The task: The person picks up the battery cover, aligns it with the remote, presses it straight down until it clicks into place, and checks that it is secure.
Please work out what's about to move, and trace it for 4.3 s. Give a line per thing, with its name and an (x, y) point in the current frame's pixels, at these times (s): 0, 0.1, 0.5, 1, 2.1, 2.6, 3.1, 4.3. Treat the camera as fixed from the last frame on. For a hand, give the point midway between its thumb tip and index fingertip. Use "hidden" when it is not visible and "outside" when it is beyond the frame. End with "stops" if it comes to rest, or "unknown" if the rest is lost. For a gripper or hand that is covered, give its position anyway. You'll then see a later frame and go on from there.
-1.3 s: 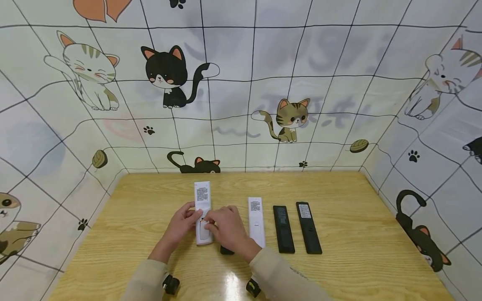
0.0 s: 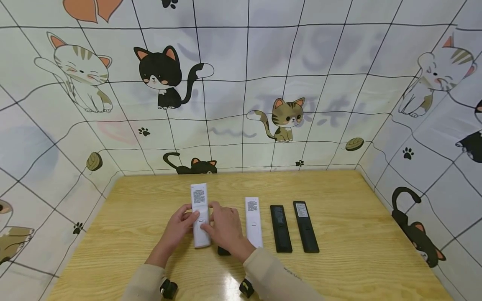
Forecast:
white remote control: (200, 216) (201, 216) (201, 215) (201, 215) (199, 215) (198, 215) (199, 215) (197, 225)
right hand: (207, 216) (207, 217) (206, 221) (207, 226) (204, 224) (204, 223) (205, 223) (260, 207)

